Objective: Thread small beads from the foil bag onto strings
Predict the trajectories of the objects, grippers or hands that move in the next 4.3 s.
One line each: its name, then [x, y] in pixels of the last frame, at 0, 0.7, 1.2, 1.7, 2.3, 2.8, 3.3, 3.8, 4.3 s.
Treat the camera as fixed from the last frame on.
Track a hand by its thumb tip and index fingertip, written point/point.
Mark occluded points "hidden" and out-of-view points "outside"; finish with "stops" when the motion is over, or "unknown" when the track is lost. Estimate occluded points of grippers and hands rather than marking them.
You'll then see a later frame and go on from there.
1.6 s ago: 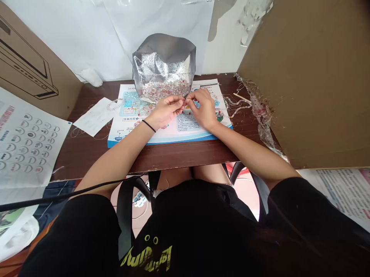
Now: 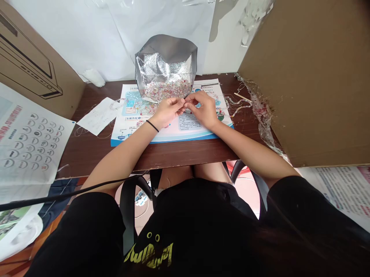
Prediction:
left hand: [186, 97]/[185, 104] [138, 80]/[146, 87] [148, 80]/[153, 85] [184, 101]/[182, 107] [175, 100]/[174, 98] [183, 101]/[181, 100] [186, 101]/[185, 101] stops
right hand: [184, 102]/[183, 102] [201, 96]/[197, 96] [211, 92]/[208, 94] [181, 105]/[181, 104] [186, 102]/[186, 104] stops

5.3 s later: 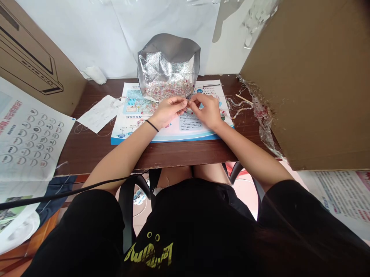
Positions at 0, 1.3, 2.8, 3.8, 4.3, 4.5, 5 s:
thin string with small beads: [188, 106] [188, 107] [181, 96] [189, 100] [188, 100] [187, 101] [188, 107]
right hand: [191, 102]/[188, 105] [191, 102]/[186, 103] [205, 86]/[205, 90] [193, 100]/[195, 100] [190, 103]/[190, 99] [190, 102]/[192, 103] [186, 108]/[184, 106]

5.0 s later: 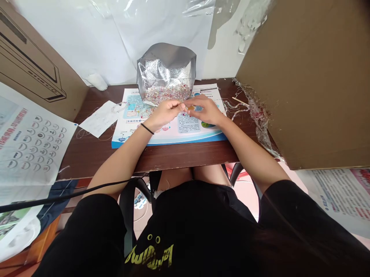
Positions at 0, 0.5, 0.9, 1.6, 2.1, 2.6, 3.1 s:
thin string with small beads: [186, 110] [184, 108] [186, 104] [191, 113] [179, 112] [179, 110] [181, 111]
left hand: [186, 104]/[184, 113] [185, 98]/[182, 109] [170, 89]/[167, 98] [171, 103]/[176, 101] [178, 99]/[182, 94] [164, 83]/[178, 86] [180, 97]/[181, 98]
right hand: [184, 112]/[182, 109] [184, 105]/[185, 110] [199, 96]/[201, 100] [214, 93]/[214, 97] [176, 110]/[182, 122] [176, 114]/[176, 111] [179, 106]/[186, 115]

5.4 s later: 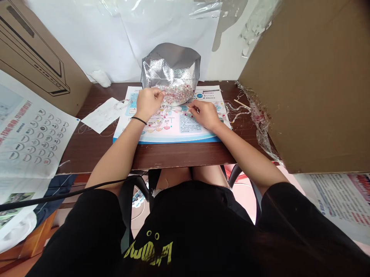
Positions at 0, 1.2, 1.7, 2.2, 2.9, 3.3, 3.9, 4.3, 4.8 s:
thin string with small beads: [183, 112] [183, 113] [184, 114] [187, 110] [187, 111] [187, 111] [186, 110] [186, 111] [187, 106]
right hand: [191, 109]/[189, 112] [190, 112]/[187, 114] [190, 110]/[187, 113] [193, 105]/[189, 107] [192, 107]/[188, 110] [192, 106]/[188, 109] [191, 108]/[187, 110] [190, 108]/[185, 109] [204, 101]/[202, 102]

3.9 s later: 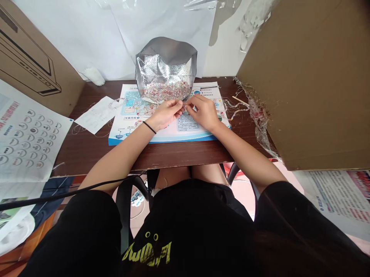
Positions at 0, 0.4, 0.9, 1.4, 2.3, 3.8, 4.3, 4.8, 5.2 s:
left hand: [184, 100]/[184, 107] [184, 99]/[182, 108] [153, 79]/[156, 87] unknown
right hand: [188, 106]/[184, 108] [187, 106]/[182, 107] [202, 98]/[199, 99] [212, 94]/[211, 94] [212, 92]/[213, 96] [187, 104]/[185, 107] [187, 104]/[184, 105] [189, 102]/[187, 104] [189, 105]/[189, 109]

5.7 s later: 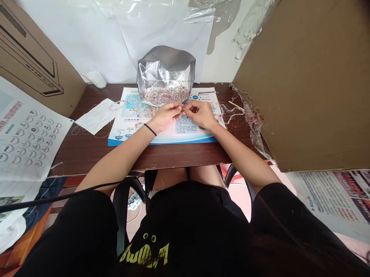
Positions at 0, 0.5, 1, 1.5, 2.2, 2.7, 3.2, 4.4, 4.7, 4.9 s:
left hand: [184, 107]/[184, 107] [184, 106]/[184, 107] [185, 108]/[184, 107] [185, 105]/[184, 108] [169, 89]/[169, 95] [154, 89]/[156, 94] [182, 109]/[181, 114] [178, 104]/[180, 103] [181, 109]/[181, 109] [182, 108]/[181, 108]
right hand: [186, 111]/[186, 114] [184, 109]/[187, 114] [185, 109]/[186, 114] [185, 110]/[183, 110] [192, 106]/[188, 108] [198, 105]/[196, 108] [181, 112]/[180, 111] [190, 106]/[188, 110] [186, 107]/[184, 111] [186, 110]/[184, 113]

